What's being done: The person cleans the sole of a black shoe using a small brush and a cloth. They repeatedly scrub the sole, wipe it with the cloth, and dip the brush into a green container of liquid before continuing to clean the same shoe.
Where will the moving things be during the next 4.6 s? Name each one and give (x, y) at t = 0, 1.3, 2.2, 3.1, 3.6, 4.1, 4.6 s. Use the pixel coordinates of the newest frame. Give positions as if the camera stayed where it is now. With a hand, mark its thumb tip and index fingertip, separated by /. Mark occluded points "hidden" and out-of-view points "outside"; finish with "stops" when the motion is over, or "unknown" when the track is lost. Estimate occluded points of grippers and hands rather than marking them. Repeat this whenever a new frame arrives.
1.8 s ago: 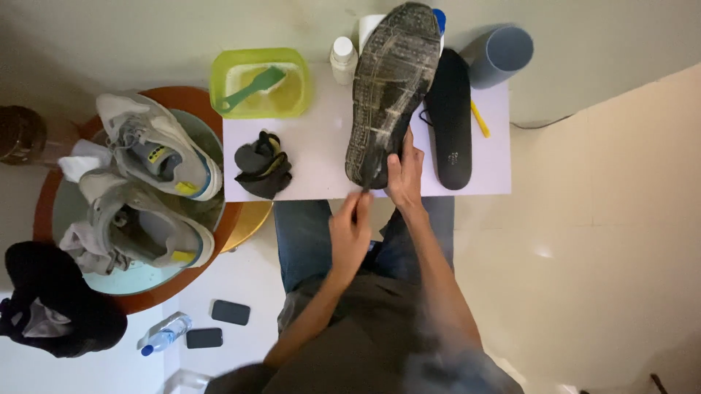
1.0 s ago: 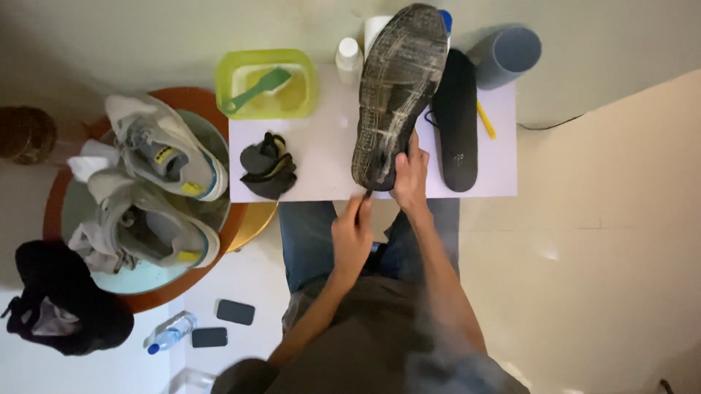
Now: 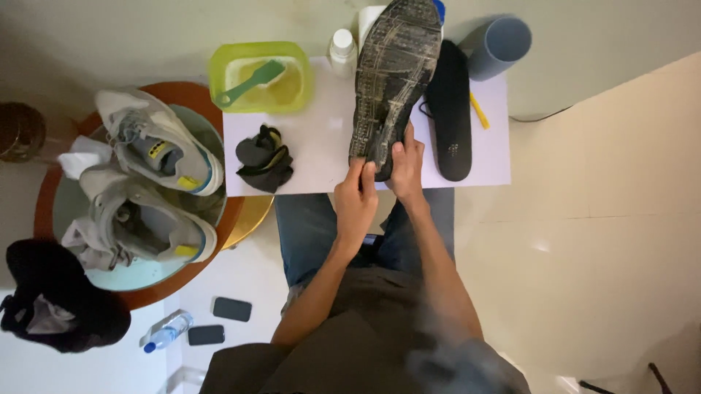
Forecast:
small black brush: (365, 166) (357, 199) (370, 169) (367, 201) (369, 202) stops
left hand: (367, 166)/(376, 172) (354, 209)/(361, 223) (370, 174)/(376, 191) (366, 210)/(367, 227) (366, 211)/(368, 229) (373, 206)/(375, 227) (372, 207)/(372, 226)

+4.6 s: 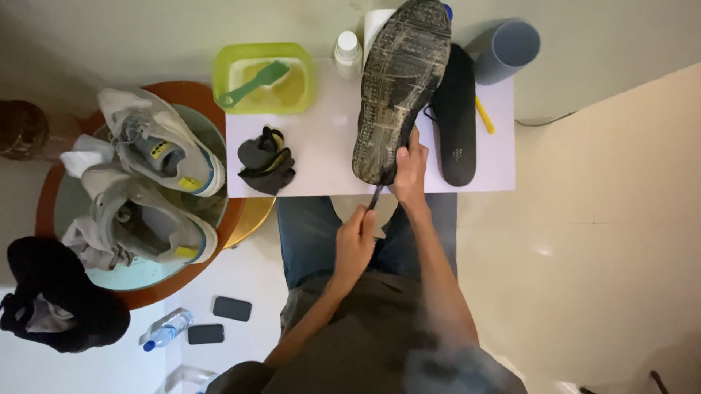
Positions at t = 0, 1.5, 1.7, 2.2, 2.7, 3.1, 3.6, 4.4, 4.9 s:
small black brush: (372, 204) (368, 188) (362, 205) (364, 204) (355, 204) (358, 200) (349, 201) (341, 164) (346, 170)
left hand: (371, 211)/(371, 230) (369, 192)/(372, 211) (361, 216)/(363, 234) (362, 213)/(364, 230) (354, 216)/(352, 231) (356, 209)/(353, 229) (348, 212)/(335, 224) (343, 155)/(325, 150) (350, 162)/(335, 159)

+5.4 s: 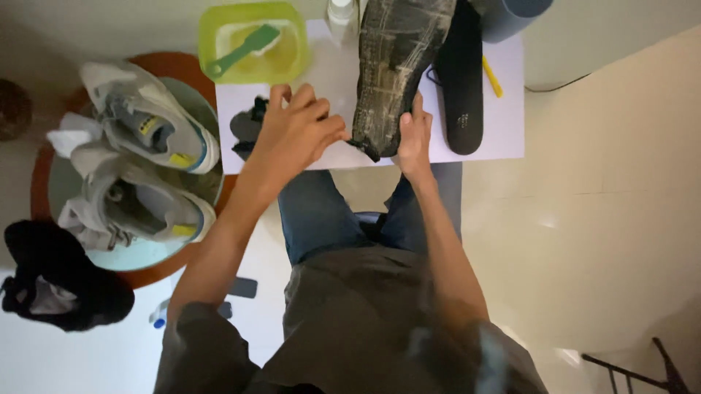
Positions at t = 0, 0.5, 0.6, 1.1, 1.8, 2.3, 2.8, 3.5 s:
small black brush: (350, 141) (354, 144) (346, 139) (345, 141) (344, 141) (347, 146) (370, 157) (367, 169)
left hand: (351, 131)/(332, 133) (353, 135)/(335, 135) (348, 131)/(330, 129) (343, 132)/(327, 131) (342, 136)/(330, 135) (339, 144)/(328, 143) (368, 160)/(371, 174) (360, 178)/(363, 184)
right hand: (406, 116)/(422, 92) (411, 118)/(428, 86) (411, 120)/(428, 89) (409, 117)/(428, 91) (410, 117)/(427, 93) (410, 116)/(426, 90) (411, 113)/(429, 85) (415, 112)/(424, 73)

